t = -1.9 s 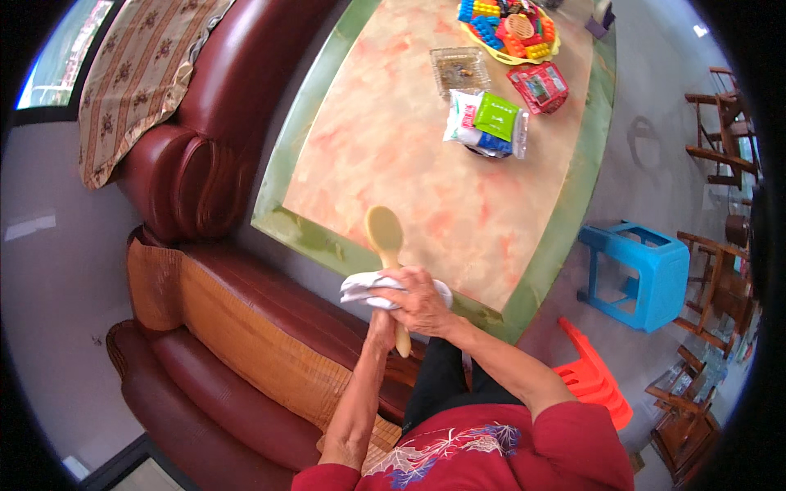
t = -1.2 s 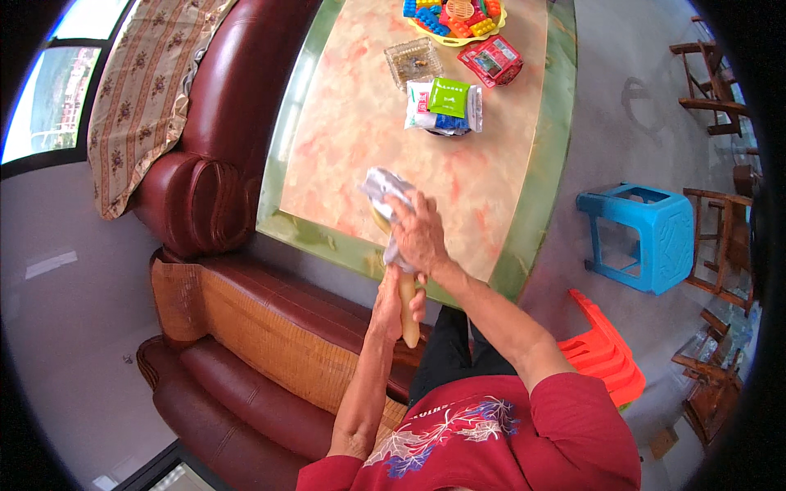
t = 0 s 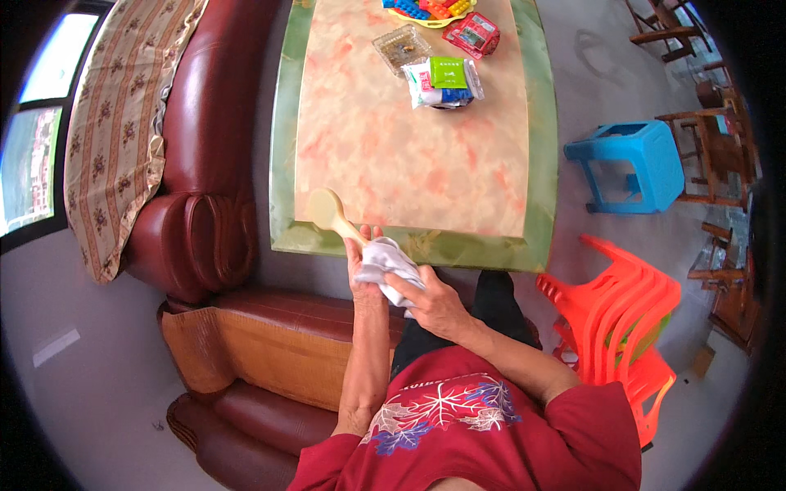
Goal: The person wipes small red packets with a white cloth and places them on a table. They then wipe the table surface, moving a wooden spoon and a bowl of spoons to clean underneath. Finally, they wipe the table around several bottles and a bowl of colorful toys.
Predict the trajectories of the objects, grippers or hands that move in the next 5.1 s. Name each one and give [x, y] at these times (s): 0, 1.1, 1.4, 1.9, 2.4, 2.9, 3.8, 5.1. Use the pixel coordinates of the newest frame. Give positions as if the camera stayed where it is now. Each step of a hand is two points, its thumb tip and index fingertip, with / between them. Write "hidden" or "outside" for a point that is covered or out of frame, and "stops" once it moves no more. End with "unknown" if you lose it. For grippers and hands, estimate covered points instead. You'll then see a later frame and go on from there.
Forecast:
wooden spoon: [351, 236] [468, 191] [508, 166] stops
white cloth: [388, 266] [520, 269] [503, 272] [503, 254] [428, 235] [346, 156] [290, 224] [301, 111]
left hand: [344, 241]/[362, 227] [458, 216]/[450, 191] [492, 196]/[498, 165] [456, 201]/[447, 174] [295, 245]/[275, 246] [279, 227]/[282, 230] [253, 245]/[270, 233] [285, 209]/[284, 213]
right hand: [410, 301]/[392, 277] [510, 290]/[522, 270] [501, 288]/[508, 270] [494, 263]/[498, 245] [417, 252]/[407, 237] [344, 178]/[326, 156] [285, 245]/[275, 238] [297, 134]/[282, 119]

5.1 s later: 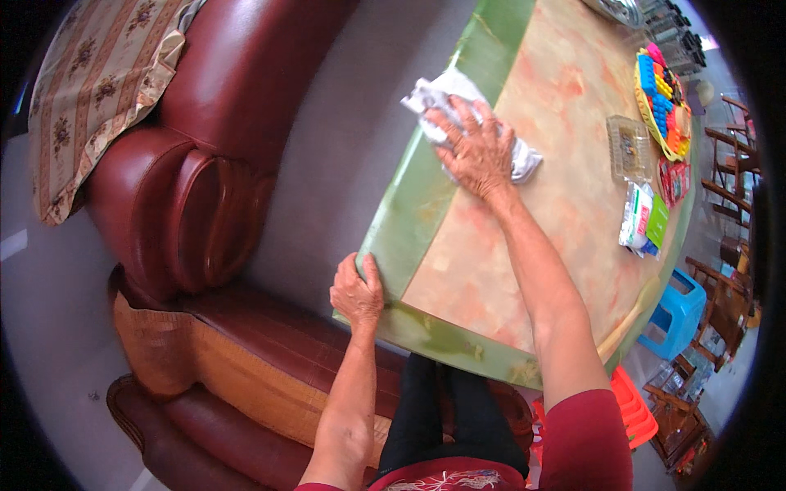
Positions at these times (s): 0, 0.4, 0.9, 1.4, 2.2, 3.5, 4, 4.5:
white cloth: [469, 125] [424, 174] [484, 248] [565, 147] [514, 60] [551, 282] [412, 271] [530, 364]
left hand: [366, 257]/[355, 256] [379, 265]/[344, 248] [374, 249]/[354, 236] [442, 117]/[411, 101] [440, 126]/[409, 108] [440, 112]/[402, 99] [451, 108]/[404, 98] [445, 98]/[393, 90]
right hand: [439, 153]/[431, 117] [391, 199]/[384, 173] [448, 277]/[455, 244] [525, 147]/[552, 119] [479, 63]/[488, 38] [522, 260]/[557, 257] [381, 260]/[410, 246] [510, 352]/[534, 353]

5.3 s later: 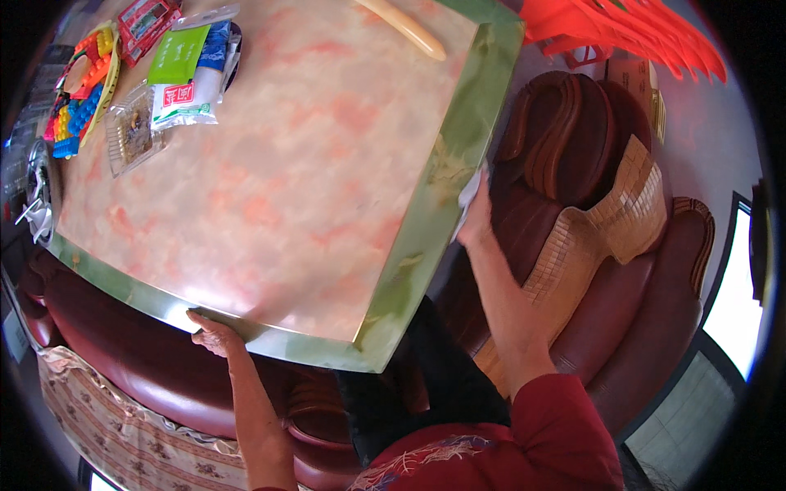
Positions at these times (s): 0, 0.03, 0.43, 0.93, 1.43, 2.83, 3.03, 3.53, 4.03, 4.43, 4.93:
white cloth: [468, 199] [462, 216] [412, 332] [244, 306] [165, 289] [103, 166] [98, 148] [97, 199] [218, 281] [133, 177] [116, 227]
left hand: [190, 307]/[203, 329] [190, 307]/[203, 329] [196, 303]/[211, 324] [198, 323]/[213, 305] [204, 337]/[222, 321] [96, 244]/[84, 254] [95, 246]/[84, 256] [88, 250]/[82, 256] [97, 239]/[84, 252] [96, 244]/[84, 257] [97, 248]/[85, 260]
right hand: [482, 169]/[458, 158] [473, 185]/[448, 176] [426, 307]/[415, 298] [259, 340]/[234, 333] [179, 307]/[165, 309] [103, 191]/[87, 168] [90, 172]/[82, 144] [101, 233]/[80, 213] [214, 311]/[195, 281] [126, 196]/[118, 162] [123, 257]/[102, 236]

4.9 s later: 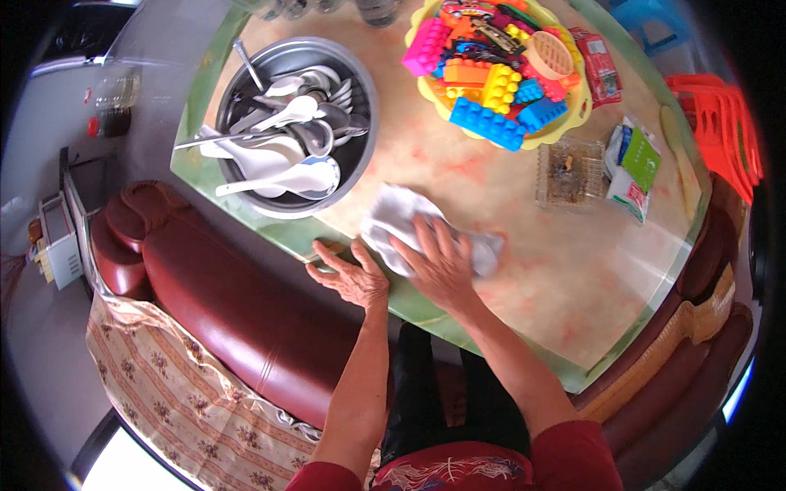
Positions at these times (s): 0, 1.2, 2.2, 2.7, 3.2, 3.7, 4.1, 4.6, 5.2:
white cloth: [424, 233] [304, 228] [616, 246] [661, 239] [574, 261] [607, 304] [634, 313] [568, 361] [502, 307]
left hand: [357, 241]/[313, 246] [304, 269]/[310, 264] [478, 208]/[456, 181] [482, 213]/[458, 184] [483, 206]/[462, 178] [487, 208]/[454, 177] [483, 201]/[448, 170] [496, 199]/[461, 164] [494, 204]/[463, 171]
right hand: [414, 267]/[402, 238] [288, 248]/[274, 234] [585, 255]/[614, 235] [647, 219]/[667, 216] [544, 263]/[570, 244] [585, 304]/[609, 292] [618, 305]/[637, 301] [553, 347]/[575, 353] [468, 317]/[502, 297]

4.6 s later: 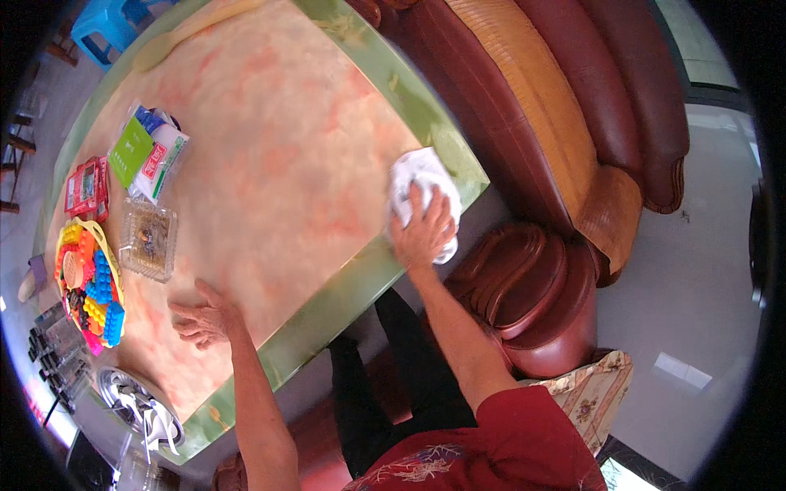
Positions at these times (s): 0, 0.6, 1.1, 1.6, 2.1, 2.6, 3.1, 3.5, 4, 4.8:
white cloth: [424, 199] [294, 298] [298, 66] [282, 111] [226, 300] [204, 352] [220, 322] [332, 244] [392, 252] [214, 329]
metal bowl of spoons: [140, 409] [140, 409] [140, 409] [140, 409] [140, 409] [143, 403] [168, 404] [215, 372] [244, 260] [233, 235]
left hand: [198, 281]/[170, 306] [204, 281]/[174, 306] [214, 289]/[182, 314] [220, 277]/[182, 305] [234, 387]/[225, 385] [187, 407]/[182, 399] [222, 416]/[213, 407] [273, 397]/[258, 386] [298, 304]/[286, 293] [200, 420]/[188, 429]
right hand: [395, 218]/[413, 188] [299, 332]/[269, 308] [280, 100]/[274, 64] [271, 137]/[261, 102] [235, 325]/[206, 306] [233, 377]/[197, 372] [244, 349]/[212, 342] [332, 272]/[314, 248] [390, 269]/[366, 256] [239, 351]/[204, 345]

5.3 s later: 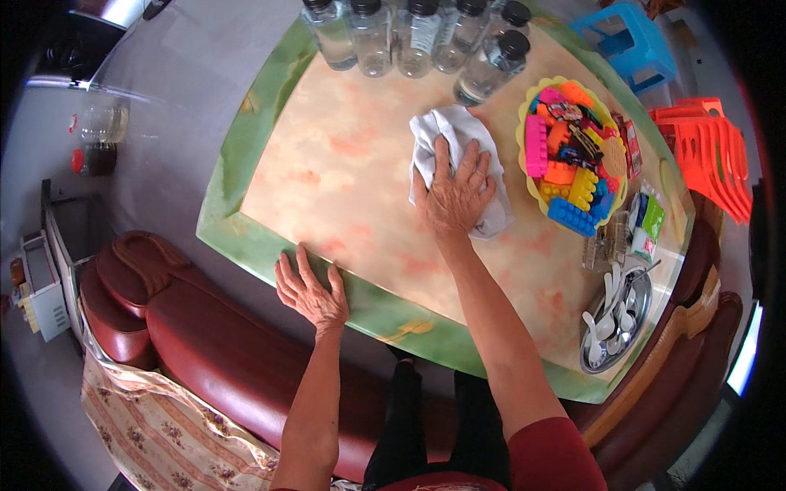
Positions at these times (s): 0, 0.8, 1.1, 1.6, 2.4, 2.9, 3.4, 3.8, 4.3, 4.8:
white cloth: [457, 166] [454, 324] [416, 264] [294, 118] [344, 267] [355, 276] [257, 230] [231, 210] [266, 246] [349, 292]
left hand: [332, 266]/[299, 248] [339, 266]/[305, 246] [343, 269]/[309, 249] [352, 277]/[318, 257] [350, 333]/[335, 325] [319, 319]/[309, 313] [245, 269]/[254, 261] [200, 240]/[219, 229] [242, 236]/[208, 227] [314, 267]/[285, 235]
right hand: [417, 177]/[441, 142] [434, 354]/[428, 328] [404, 308]/[387, 273] [282, 157]/[266, 122] [352, 306]/[318, 285] [337, 295]/[315, 290] [246, 257]/[234, 245] [214, 236]/[207, 224] [257, 266]/[245, 253] [330, 299]/[322, 292]

